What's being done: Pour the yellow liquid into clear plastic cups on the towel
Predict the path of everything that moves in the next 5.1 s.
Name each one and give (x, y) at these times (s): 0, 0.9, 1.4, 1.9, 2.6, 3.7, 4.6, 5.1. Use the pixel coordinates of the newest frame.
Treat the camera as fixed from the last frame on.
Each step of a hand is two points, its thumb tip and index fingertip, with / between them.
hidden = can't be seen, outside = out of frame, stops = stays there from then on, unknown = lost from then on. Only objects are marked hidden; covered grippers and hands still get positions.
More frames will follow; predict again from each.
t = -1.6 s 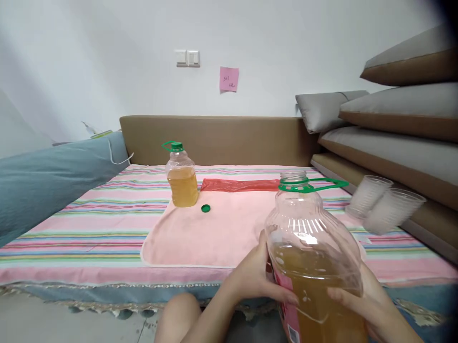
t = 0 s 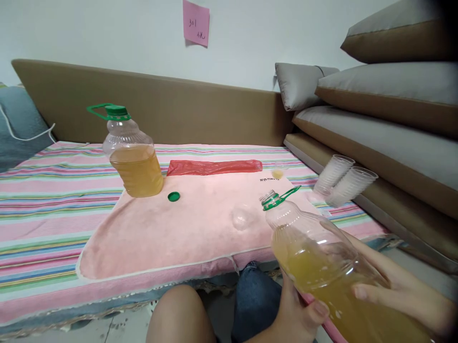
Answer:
uncapped large plastic bottle of yellow liquid: (329, 272) (322, 272) (319, 271) (315, 269) stops
left hand: (323, 309)/(310, 252) (309, 296)/(304, 250) (306, 290)/(299, 249) (300, 286)/(295, 243) (300, 284)/(299, 248) (297, 283)/(298, 250) stops
right hand: (346, 280)/(327, 228) (330, 273)/(310, 224) (327, 269)/(308, 225) (322, 269)/(302, 227) (318, 265)/(299, 229) (317, 263)/(299, 225) (319, 260)/(305, 225) (321, 262)/(307, 225)

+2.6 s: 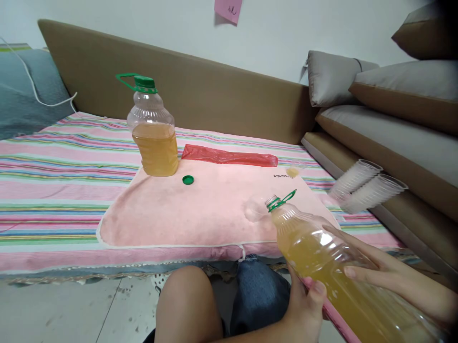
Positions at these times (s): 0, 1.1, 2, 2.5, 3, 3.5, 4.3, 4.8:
left hand: (321, 279)/(317, 245) (318, 277)/(314, 247) (317, 275)/(313, 242) (318, 277)/(315, 244) (318, 277)/(313, 241) (319, 278)/(311, 239) (317, 275)/(312, 243) (322, 271)/(306, 237)
right hand: (339, 264)/(318, 226) (338, 262)/(319, 223) (340, 260)/(323, 224) (341, 262)/(325, 224) (340, 259)/(325, 223) (340, 259)/(324, 223) (337, 257)/(320, 223) (339, 254)/(323, 213)

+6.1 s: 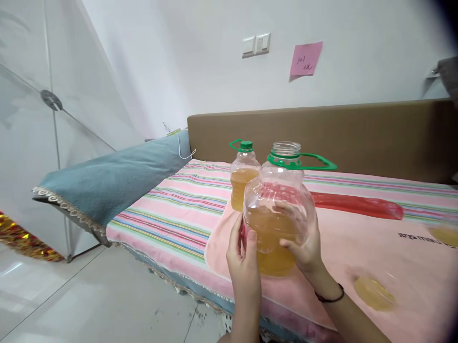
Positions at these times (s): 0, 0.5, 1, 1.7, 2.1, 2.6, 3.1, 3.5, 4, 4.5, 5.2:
uncapped large plastic bottle of yellow liquid: (278, 212) (245, 205) (245, 209) (235, 201) (227, 199) stops
clear plastic cup: (374, 288) (374, 288) (374, 288) (374, 288) (374, 288) (388, 280) (389, 271) (445, 274) outside outside outside
left hand: (251, 226)/(247, 214) (240, 234)/(223, 223) unknown
right hand: (279, 239)/(301, 191) (241, 220)/(261, 187) (240, 222)/(262, 193) (247, 228)/(268, 195) (417, 240)/(447, 222) (419, 294)/(411, 277) (402, 289)/(399, 270) outside outside outside outside

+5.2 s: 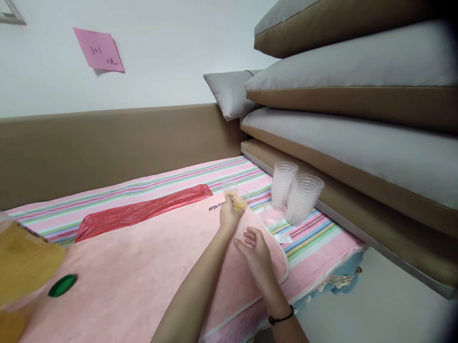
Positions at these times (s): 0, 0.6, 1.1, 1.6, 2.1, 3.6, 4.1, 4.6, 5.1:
uncapped large plastic bottle of yellow liquid: (10, 310) (10, 310) (10, 310) (10, 310) (10, 310) (10, 310) (15, 306) (33, 301) (53, 298)
clear plastic cup: (273, 215) (273, 215) (273, 215) (273, 215) (253, 212) (154, 325) stops
left hand: (243, 210)/(237, 199) (244, 210)/(236, 198) (243, 211)/(234, 197) (262, 220)/(258, 210) (254, 232)/(233, 207) outside unknown
right hand: (238, 239)/(247, 229) (236, 239)/(246, 229) (237, 238)/(247, 229) (282, 224)/(291, 219) (273, 229)/(278, 216) (175, 340)/(185, 281) outside outside unknown

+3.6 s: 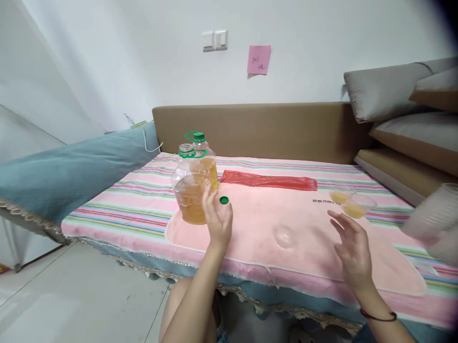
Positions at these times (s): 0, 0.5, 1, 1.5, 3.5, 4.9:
uncapped large plastic bottle of yellow liquid: (191, 188) (196, 192) (198, 192) (210, 195) (405, 334) (393, 325)
left hand: (229, 205)/(219, 191) (164, 203)/(170, 201) unknown
right hand: (330, 239)/(337, 216) (203, 207)/(214, 184) (186, 201)/(201, 181) (196, 203)/(213, 180) (401, 326)/(388, 262) (383, 307)/(370, 254)

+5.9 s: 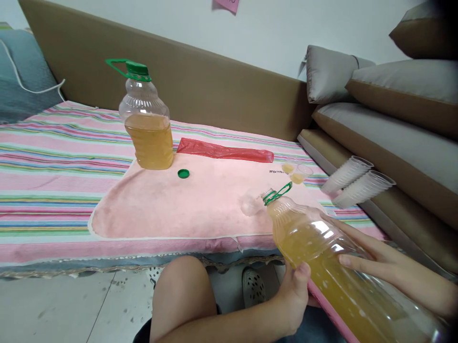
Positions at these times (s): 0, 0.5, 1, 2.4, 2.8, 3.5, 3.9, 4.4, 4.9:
uncapped large plastic bottle of yellow liquid: (331, 260) (329, 260) (330, 259) (331, 259) (330, 259) (331, 256) (327, 248) (258, 223) (151, 165)
left hand: (303, 262)/(318, 250) (302, 263)/(315, 250) (302, 262)/(317, 249) (304, 262)/(315, 247) (303, 262)/(316, 248) (302, 255)/(311, 237) (306, 245)/(299, 214) (236, 236)/(240, 201) unknown
right hand: (334, 255)/(315, 212) (333, 255)/(315, 213) (333, 252)/(315, 212) (332, 251)/(316, 213) (333, 251)/(315, 213) (332, 246)/(317, 210) (332, 241)/(326, 198) (276, 261)/(288, 179) (150, 203)/(194, 140)

